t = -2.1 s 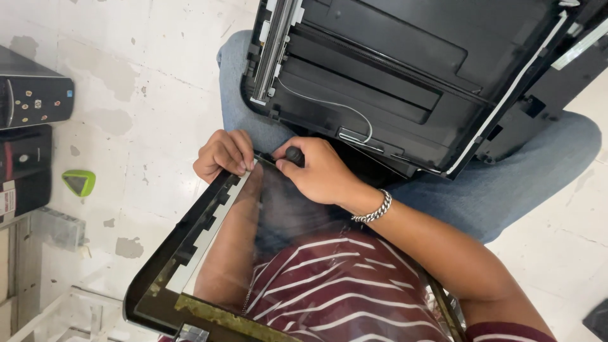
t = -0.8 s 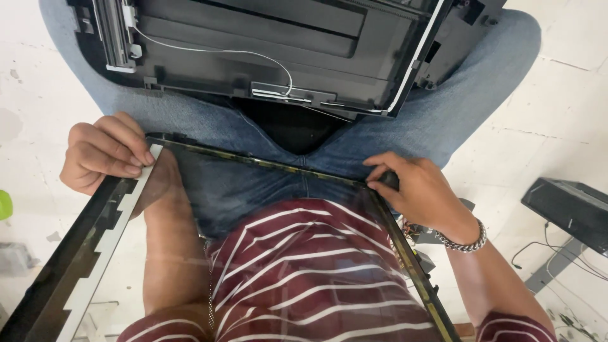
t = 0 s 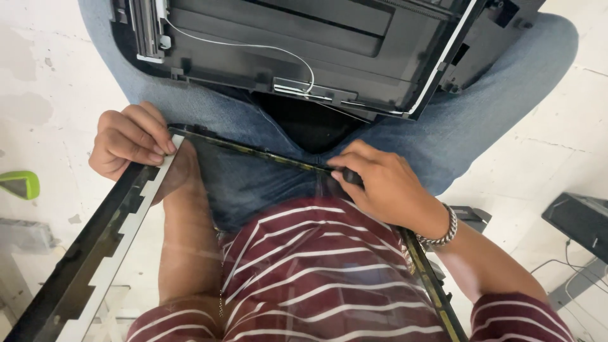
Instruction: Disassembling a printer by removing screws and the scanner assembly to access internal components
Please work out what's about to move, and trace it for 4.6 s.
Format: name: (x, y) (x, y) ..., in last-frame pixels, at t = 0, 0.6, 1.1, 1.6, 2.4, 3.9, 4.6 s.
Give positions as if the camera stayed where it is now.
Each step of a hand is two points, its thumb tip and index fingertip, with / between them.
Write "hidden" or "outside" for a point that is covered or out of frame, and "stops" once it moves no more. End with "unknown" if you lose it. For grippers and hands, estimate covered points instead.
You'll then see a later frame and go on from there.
black-framed scanner glass: (257, 266) (270, 254) (362, 106) outside (474, 188) (435, 134) (556, 158)
black-handled screwdriver: (351, 177) (439, 215) (486, 198) (602, 276) (455, 211) (412, 181) outside
left hand: (157, 148)/(157, 162) (140, 165)/(146, 167) (157, 78)/(163, 127) (523, 73)/(532, 23) (156, 9)/outside (255, 27)/outside (285, 90)/(269, 57)
right hand: (337, 177)/(330, 161) (416, 218)/(397, 201) (453, 196)/(463, 179) outside (461, 209)/(472, 206) (432, 176)/(424, 173) outside

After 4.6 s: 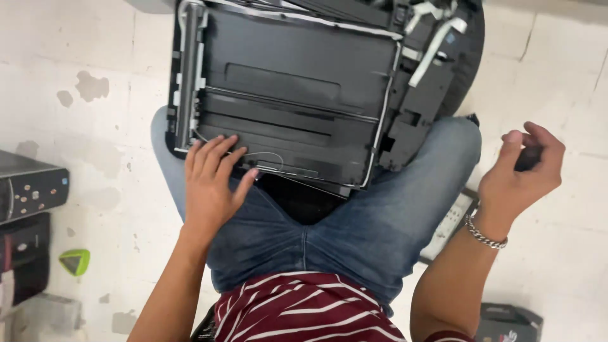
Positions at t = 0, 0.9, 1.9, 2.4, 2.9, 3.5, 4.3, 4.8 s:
black-handled screwdriver: (527, 158) (389, 130) (391, 124) (398, 121) (416, 47) (423, 51) (425, 53) (329, 94)
black plastic scanner tray: (285, 100) (282, 99) (274, 87) (277, 89) (281, 89) (279, 85) (274, 88) (280, 80)
long scanner sensor bar: (189, 76) (188, 82) (181, 62) (182, 63) (187, 61) (192, 56) (181, 68) (193, 77)
narrow white ribbon cable: (261, 153) (249, 143) (236, 130) (238, 128) (244, 129) (245, 130) (238, 126) (243, 132)
wide white ribbon cable: (299, 17) (294, 19) (289, 7) (291, 8) (294, 13) (299, 17) (396, 31) (362, 18)
left hand: (255, 168)/(244, 149) (162, 130)/(164, 131) (156, 109)/(149, 102) (154, 108)/(154, 101) (161, 106)/(159, 99) (161, 103)/(159, 97) (147, 94)/(153, 93) (131, 98)/(135, 93)
right hand: (513, 137)/(523, 129) (374, 126)/(393, 106) (367, 124)/(388, 89) (382, 108)/(382, 102) (411, 49)/(413, 25) (410, 44)/(409, 29) (414, 43)/(410, 36) unknown

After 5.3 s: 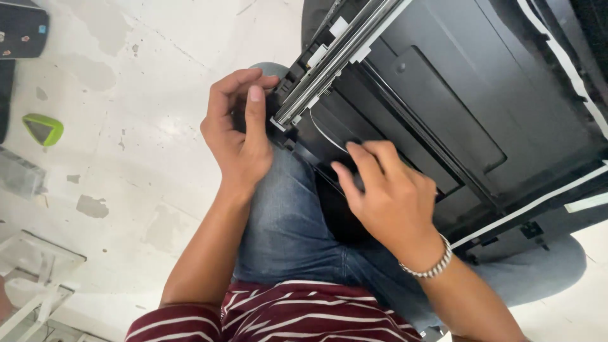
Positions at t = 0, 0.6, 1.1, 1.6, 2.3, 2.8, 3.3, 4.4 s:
black-handled screwdriver: (359, 181) (340, 196) (343, 204) (339, 205) (336, 174) (314, 155) (344, 166) (446, 309)
black plastic scanner tray: (447, 119) (447, 120) (445, 127) (443, 128) (444, 127) (441, 124) (445, 123) (429, 116)
long scanner sensor bar: (342, 52) (340, 51) (342, 50) (345, 50) (345, 51) (358, 48) (360, 58) (477, 202)
narrow white ribbon cable: (325, 135) (319, 145) (318, 152) (316, 155) (316, 141) (309, 122) (316, 140) (383, 256)
wide white ribbon cable: (565, 62) (564, 60) (571, 71) (572, 76) (574, 76) (552, 55) (550, 48) outside
left hand: (254, 90)/(256, 76) (265, 90)/(264, 76) (281, 85)/(270, 74) (285, 84)/(273, 73) (283, 85)/(275, 72) (285, 89)/(276, 77) (269, 94)/(277, 82) (372, 234)/(381, 214)
right hand: (342, 161)/(354, 150) (327, 172)/(330, 173) (333, 181)/(333, 185) (333, 182)/(334, 189) (316, 160)/(334, 152) (313, 141)/(314, 147) (316, 153)/(318, 153) (406, 290)/(405, 284)

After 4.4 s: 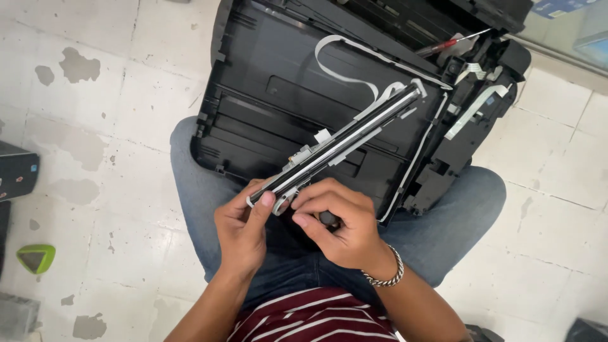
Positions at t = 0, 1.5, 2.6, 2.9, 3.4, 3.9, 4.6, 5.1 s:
black-handled screwdriver: (329, 219) (402, 32) (371, 59) (372, 55) (370, 57) (372, 83) (384, 80) (384, 89)
long scanner sensor bar: (337, 144) (296, 97) (280, 102) (281, 103) (280, 102) (287, 204) (298, 186) (263, 99)
narrow white ribbon cable: (283, 205) (281, 185) stops
wide white ribbon cable: (333, 71) (333, 71) (333, 71) (333, 71) (333, 71) (331, 113) (355, 96) (327, 44)
left hand: (272, 193)/(279, 180) (216, 175)/(231, 152) (208, 178)/(224, 156) (209, 178)/(225, 158) (212, 178)/(227, 157) (224, 225)/(237, 207) (236, 196)/(255, 186) (188, 168)/(205, 150)
right hand: (290, 213)/(294, 212) (386, 25)/(404, 37) (364, 47)/(372, 47) (369, 47)/(373, 46) (351, 55)/(367, 46) (366, 53)/(346, 55) (374, 51)/(366, 64) (355, 66)/(366, 67)

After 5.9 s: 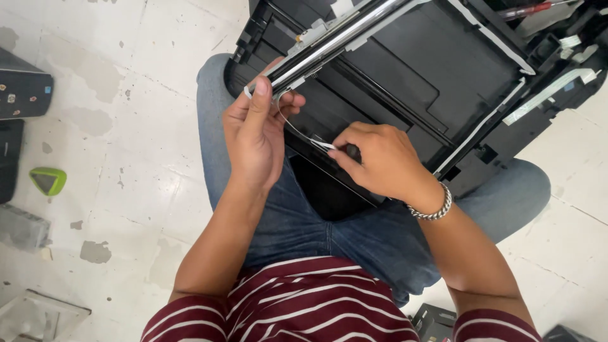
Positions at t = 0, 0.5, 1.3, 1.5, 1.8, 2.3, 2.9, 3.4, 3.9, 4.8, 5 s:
black-handled screwdriver: (351, 152) (356, 151) (357, 152) (357, 152) (358, 147) (364, 142) (395, 138) (402, 141) (410, 145) (412, 108) (408, 111)
long scanner sensor bar: (333, 36) (324, 39) (318, 38) (318, 40) (318, 41) (327, 34) (380, 58) (371, 60) (357, 63) (382, 74) (369, 76)
narrow white ribbon cable: (304, 136) (310, 127) (307, 126) (308, 126) (309, 122) (313, 133) (366, 144) (369, 141) (370, 138) (389, 155) (389, 155)
left hand: (262, 83)/(279, 63) (260, 78)/(277, 61) (255, 77)/(274, 62) (256, 77)/(276, 62) (259, 76)/(279, 63) (275, 83)/(297, 90) (340, 120)/(366, 122) (354, 126)/(374, 124) (355, 135)/(373, 129) (367, 140)/(384, 131) (367, 141)/(384, 133)
right hand: (334, 152)/(337, 147) (335, 158)/(340, 158) (337, 156)/(343, 155) (339, 158)/(346, 156) (337, 155)/(341, 155) (329, 159)/(341, 151) (351, 149)/(361, 140) (360, 144)/(376, 140) (363, 144)/(379, 136) (393, 115)/(388, 95) (391, 115)/(382, 99)

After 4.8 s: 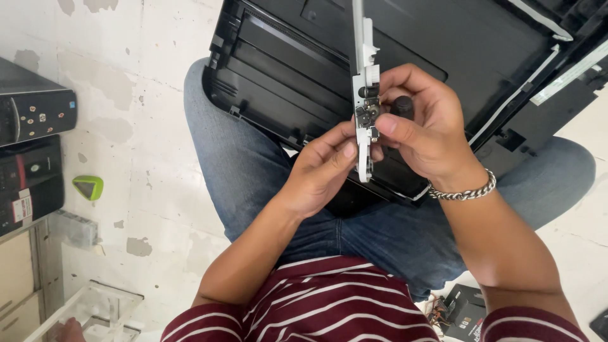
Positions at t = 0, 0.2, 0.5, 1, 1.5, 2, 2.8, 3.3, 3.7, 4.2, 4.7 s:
black-handled screwdriver: (402, 107) (399, 111) (396, 111) (405, 121) (411, 141) (414, 134) (410, 125) (405, 120) (412, 114) (408, 116) (428, 110)
long scanner sensor bar: (364, 71) (350, 74) (335, 72) (329, 72) (321, 63) (317, 59) (311, 59) (317, 59) (325, 55) (307, 68) (310, 70)
narrow white ribbon cable: (364, 171) (364, 171) (364, 171) (378, 163) (362, 152) (384, 135) (393, 136) (396, 131) (402, 122) (401, 119) (408, 117)
left hand: (353, 149)/(375, 134) (353, 150)/(375, 135) (357, 141)/(359, 135) (355, 148)/(346, 139) (354, 137)/(352, 118) (360, 136)/(356, 123) (366, 134)/(357, 125) (368, 128)/(369, 110) (374, 122)/(379, 112) (368, 90)/(378, 99) (367, 90)/(377, 95)
right hand: (378, 120)/(375, 93) (377, 119)/(370, 97) (375, 108)/(364, 102) (369, 125)/(377, 117) (360, 130)/(370, 124) (360, 133)/(380, 124) (366, 132)/(388, 123) (367, 121)/(388, 113) (385, 113)/(400, 103) (383, 111)/(393, 109) (387, 114)/(401, 102)

